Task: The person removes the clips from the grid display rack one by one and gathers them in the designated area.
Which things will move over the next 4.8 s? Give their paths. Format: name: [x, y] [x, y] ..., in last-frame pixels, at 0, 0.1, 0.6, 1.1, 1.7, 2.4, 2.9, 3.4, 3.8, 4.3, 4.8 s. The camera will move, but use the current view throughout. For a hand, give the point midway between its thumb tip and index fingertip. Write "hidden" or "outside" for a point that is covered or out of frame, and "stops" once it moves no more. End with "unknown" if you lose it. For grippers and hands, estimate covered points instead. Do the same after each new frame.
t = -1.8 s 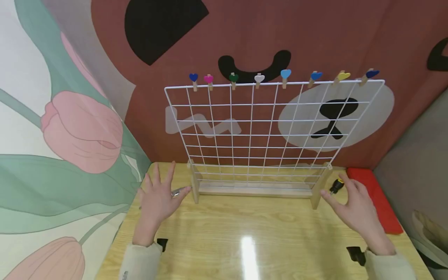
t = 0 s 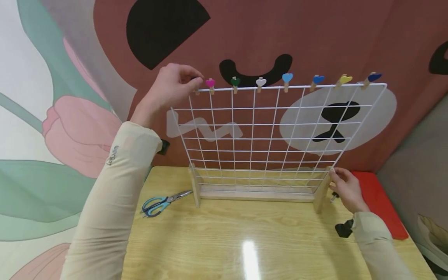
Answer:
dark blue heart clip: [197, 90] [197, 90] [197, 88] [196, 88] [178, 88] [189, 147] [196, 171] [198, 199] [197, 208] [196, 212] [196, 212]
left hand: [204, 79] [203, 78] [200, 80] [196, 76] [180, 77] [192, 139] [200, 166] [200, 193] [199, 202] [197, 208] [199, 209]

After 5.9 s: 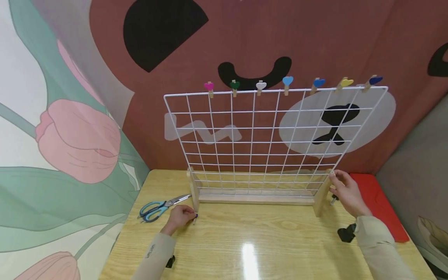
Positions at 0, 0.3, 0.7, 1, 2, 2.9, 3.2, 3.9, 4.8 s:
left hand: [196, 216] [191, 213] [179, 198] [169, 173] [190, 118] [204, 84] [213, 84] [215, 87] [214, 83]

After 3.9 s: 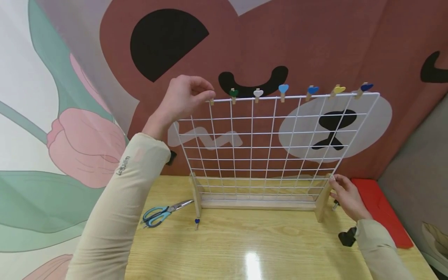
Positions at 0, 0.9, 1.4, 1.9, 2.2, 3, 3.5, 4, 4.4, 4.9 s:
pink heart clip: [211, 100] [210, 98] [198, 86] [190, 97] [184, 109] [178, 144] [171, 164] [170, 181] [168, 190] [171, 207]
left hand: [215, 94] [214, 91] [200, 78] [190, 86] [187, 99] [181, 135] [173, 155] [173, 174] [170, 183] [177, 196]

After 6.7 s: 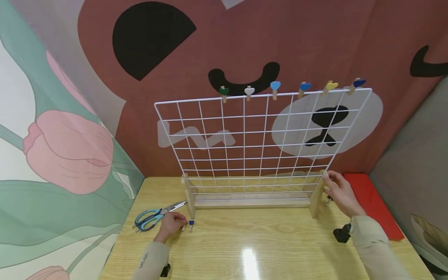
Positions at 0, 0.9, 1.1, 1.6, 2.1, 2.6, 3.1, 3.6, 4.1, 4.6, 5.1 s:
left hand: [187, 222] [185, 222] [183, 222] [175, 208] [166, 178] [156, 145] [160, 124] [194, 106] [205, 84] [218, 79] [225, 86]

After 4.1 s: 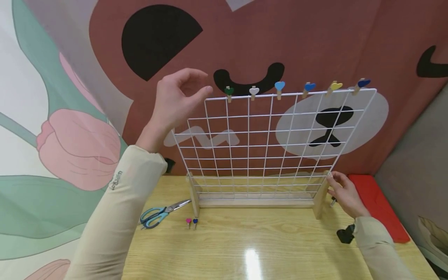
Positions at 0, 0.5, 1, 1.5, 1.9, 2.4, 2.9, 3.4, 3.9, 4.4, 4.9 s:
dark green heart clip: [230, 93] [230, 93] [230, 94] [229, 96] [229, 97] [229, 98] [228, 97] [223, 85] [206, 91] [190, 102] [180, 113]
left hand: [211, 84] [223, 79] [230, 87] [233, 91] [234, 91] [234, 91] [232, 90] [225, 77] [208, 78] [191, 89] [180, 103]

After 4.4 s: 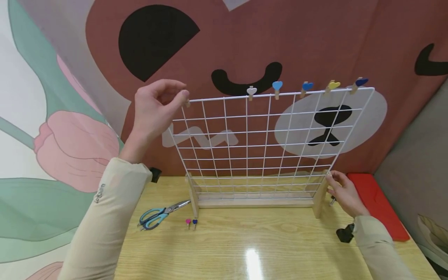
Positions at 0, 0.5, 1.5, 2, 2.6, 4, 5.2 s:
dark green heart clip: [188, 103] [178, 114] [167, 158] [174, 179] [173, 195] [178, 223] [182, 224]
left hand: [189, 90] [177, 104] [168, 149] [177, 171] [178, 188] [180, 216] [183, 220]

